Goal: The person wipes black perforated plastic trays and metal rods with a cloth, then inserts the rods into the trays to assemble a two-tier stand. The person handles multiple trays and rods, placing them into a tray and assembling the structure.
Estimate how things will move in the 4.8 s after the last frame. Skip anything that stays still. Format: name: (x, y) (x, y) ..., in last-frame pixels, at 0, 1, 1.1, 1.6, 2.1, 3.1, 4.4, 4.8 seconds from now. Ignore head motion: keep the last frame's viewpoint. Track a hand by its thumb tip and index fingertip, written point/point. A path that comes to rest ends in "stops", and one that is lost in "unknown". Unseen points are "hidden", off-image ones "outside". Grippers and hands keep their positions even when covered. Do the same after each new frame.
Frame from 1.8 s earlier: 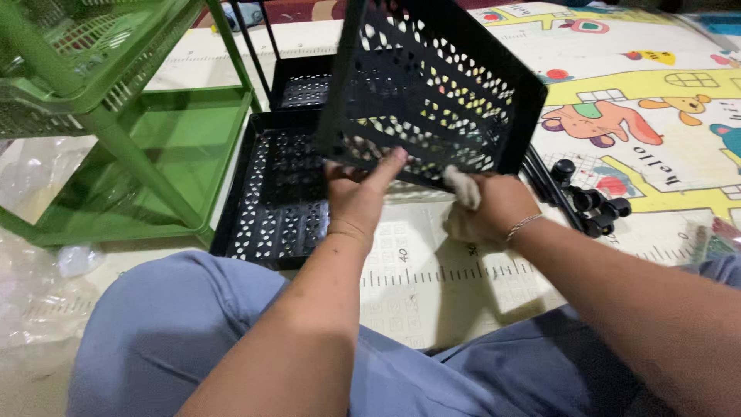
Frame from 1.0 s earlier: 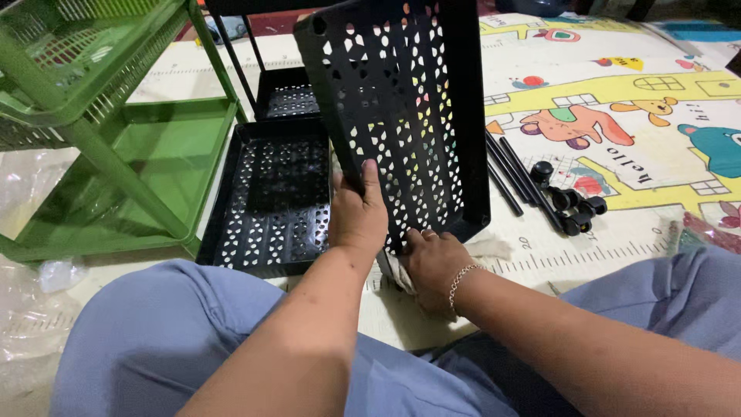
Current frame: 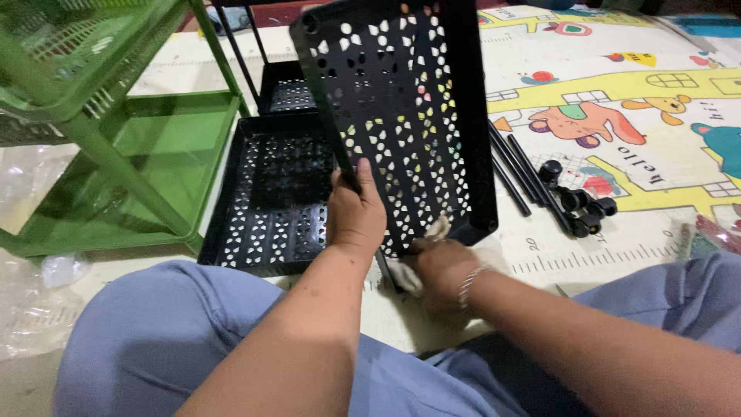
black perforated plastic tray: (399, 133) (450, 101) (450, 112) (432, 155) (409, 164) (411, 102) (377, 108) (376, 135)
beige cloth: (411, 269) (392, 256) (389, 264) (407, 267) (431, 249) (394, 212) (396, 279) (445, 234)
left hand: (362, 160)/(352, 167) (413, 171)/(389, 151) (395, 160)/(382, 154) (376, 156)/(365, 163) (348, 152)/(350, 179) (360, 155)/(356, 156) (382, 165)/(346, 167) (380, 168)/(345, 178)
right hand: (428, 297)/(417, 268) (390, 247)/(394, 203) (385, 259)/(378, 210) (430, 296)/(404, 248) (430, 256)/(423, 231) (395, 226)/(385, 199) (400, 283)/(404, 242) (452, 271)/(461, 235)

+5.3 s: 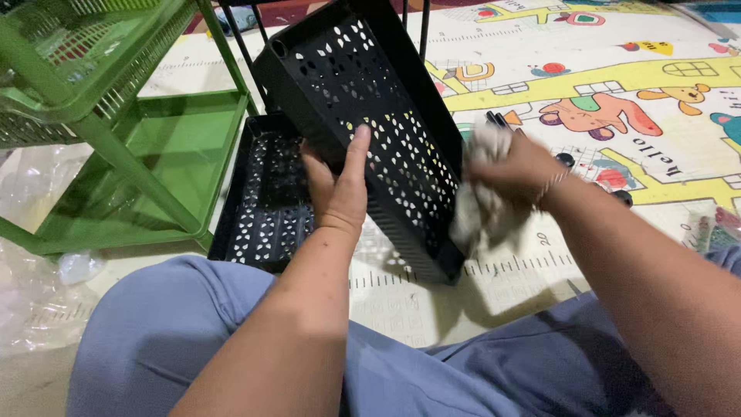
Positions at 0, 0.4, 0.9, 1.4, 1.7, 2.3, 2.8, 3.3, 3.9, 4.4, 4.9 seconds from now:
black perforated plastic tray: (368, 133) (406, 171) (385, 191) (376, 177) (370, 175) (364, 183) (373, 177) (390, 172) (379, 175) (408, 184) (478, 171)
beige cloth: (486, 195) (371, 153) (449, 229) (359, 190) (314, 153) (314, 145) (446, 187) (358, 169) (438, 207) (407, 181) (495, 133)
left hand: (362, 128)/(327, 120) (349, 144)/(350, 138) (275, 159)/(280, 186) (240, 163)/(277, 189) (251, 162)/(281, 178) (265, 162)/(291, 178) (260, 169)/(297, 188) (271, 169)/(303, 188) (270, 164)/(295, 189) (262, 152)/(289, 173) (313, 132)/(338, 137)
right hand: (461, 168)/(482, 156) (379, 181)/(375, 161) (467, 260)/(453, 266) (366, 225)/(334, 216) (309, 180)/(290, 159) (312, 131)/(309, 111) (439, 175)/(446, 156) (367, 189)/(360, 152) (428, 206)/(453, 195) (407, 237)/(392, 187) (503, 184)/(481, 157)

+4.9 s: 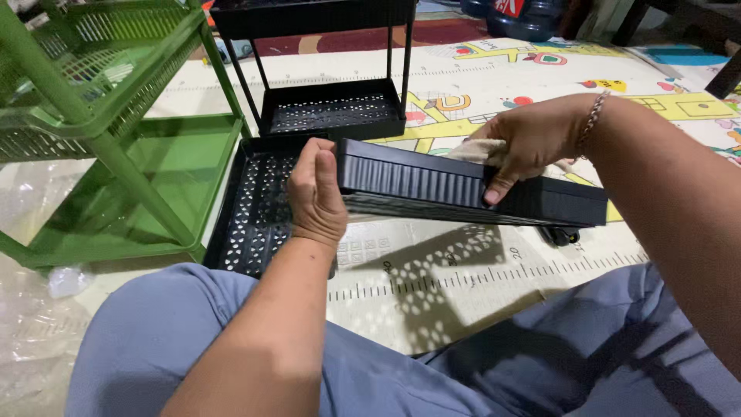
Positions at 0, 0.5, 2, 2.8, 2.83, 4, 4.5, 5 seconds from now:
black perforated plastic tray: (463, 185) (471, 184) (406, 178) (391, 201) (392, 198) (391, 151) (421, 161) (395, 196)
beige cloth: (477, 153) (393, 120) (398, 208) (414, 172) (403, 175) (488, 219) (534, 251) (533, 258)
left hand: (319, 150)/(339, 155) (319, 146)/(340, 170) (301, 156)/(325, 198) (297, 174)/(313, 222) (296, 175)/(313, 223) (300, 147)/(318, 170) (483, 214)/(460, 200) (447, 280)/(446, 269)
right hand: (485, 197)/(466, 174) (336, 142)/(358, 121) (368, 235)/(384, 215) (382, 187)/(393, 171) (369, 197)/(376, 177) (500, 189)/(501, 201) (518, 218)/(528, 219) (509, 221)/(527, 224)

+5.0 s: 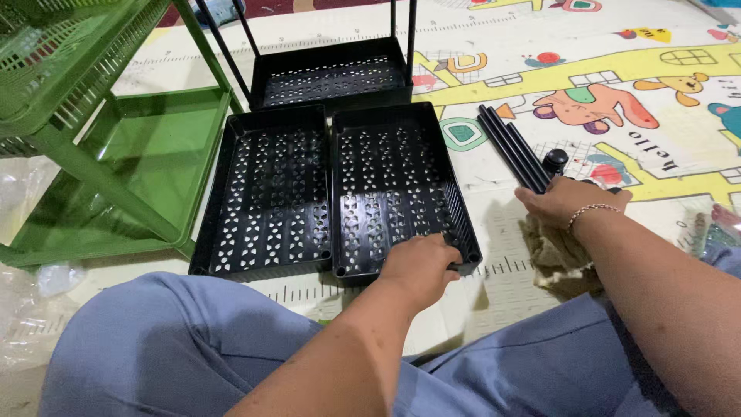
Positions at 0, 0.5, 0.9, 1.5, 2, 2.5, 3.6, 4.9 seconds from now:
black perforated plastic tray: (396, 188) (417, 202) stops
beige cloth: (556, 249) (535, 238) (559, 247) (543, 199) (530, 188) (502, 183) (473, 221) (565, 254)
black metal rod: (505, 153) (489, 171) (454, 204) (508, 156) (497, 216) (489, 216) (510, 158) (300, 201)
left hand: (458, 281)/(457, 267) (449, 211)/(447, 225) (427, 201)/(434, 215) (458, 202)/(463, 208) (475, 225)/(474, 231) (459, 233)/(459, 237) (443, 207)/(438, 211) (293, 186)/(277, 182)
right hand: (530, 207)/(550, 210) (513, 191)/(521, 189) (427, 258)/(435, 241) (604, 134)/(548, 149) (537, 152)/(532, 150) (522, 155)/(508, 154) (467, 162)/(467, 167) (537, 218)/(545, 217)

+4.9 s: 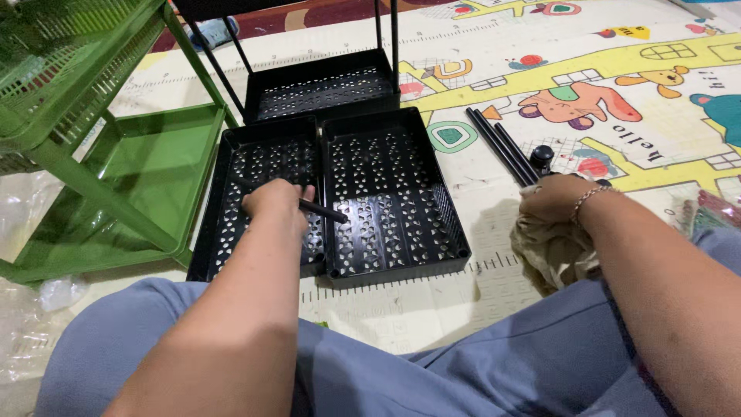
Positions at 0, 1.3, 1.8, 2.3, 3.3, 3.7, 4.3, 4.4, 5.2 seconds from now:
beige cloth: (553, 243) (511, 209) (485, 240) (467, 219) (455, 207) (461, 243) (512, 245) (533, 233) (522, 245)
black metal rod: (292, 202) (247, 218) stops
black metal rod: (516, 151) (494, 108) (369, 148) (497, 159) (477, 154) (436, 207) (283, 177) (268, 177) (277, 168)
left hand: (286, 189)/(270, 187) (374, 174)/(374, 171) (380, 167)/(392, 162) (453, 206)/(449, 214) (434, 188)/(430, 211) (435, 172)/(438, 190) (266, 148)/(278, 146) (264, 159)/(253, 151) (290, 190)/(281, 176)
right hand: (524, 209)/(533, 209) (497, 165)/(502, 178) (460, 210)/(445, 206) (459, 173)/(454, 179) (451, 176)/(447, 172) (427, 227)/(429, 208) (472, 241)/(469, 226) (499, 219)/(500, 212) (495, 223)/(494, 194)

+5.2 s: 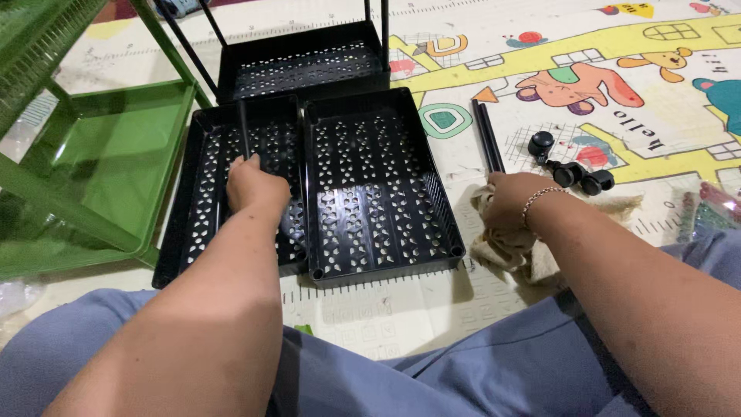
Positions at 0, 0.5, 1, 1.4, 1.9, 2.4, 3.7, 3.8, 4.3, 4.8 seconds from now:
beige cloth: (521, 237) (522, 239) (478, 265) (472, 299) (465, 234) (510, 202) (443, 270) (443, 282) (469, 293) (460, 273)
black metal rod: (248, 156) (241, 183) (233, 216) (233, 216) (233, 216) (233, 216) (233, 216) (233, 216) hidden hidden
black metal rod: (484, 139) (500, 137) (450, 127) (394, 116) (526, 181) (501, 220) (410, 172) (375, 179) (243, 163) hidden
black metal rod: (492, 139) (512, 131) (471, 110) (372, 108) (485, 134) (505, 153) (377, 71) (304, 60) (179, 109) (244, 97)
left hand: (268, 178)/(257, 162) (304, 159)/(298, 148) (427, 151)/(466, 194) (401, 167)/(413, 178) (455, 209)/(458, 216) (456, 212)/(439, 231) (404, 162)/(394, 175) (366, 148)/(365, 156) (244, 160)/(242, 160) (298, 153)/(290, 150)
right hand: (493, 214)/(491, 182) (492, 206)/(501, 171) (436, 236)/(448, 184) (421, 266)/(415, 239) (457, 175)/(453, 187) (534, 140)/(529, 142) (398, 253)/(401, 236) (399, 270)/(399, 250) (459, 264)/(434, 259) (449, 219)/(435, 228)

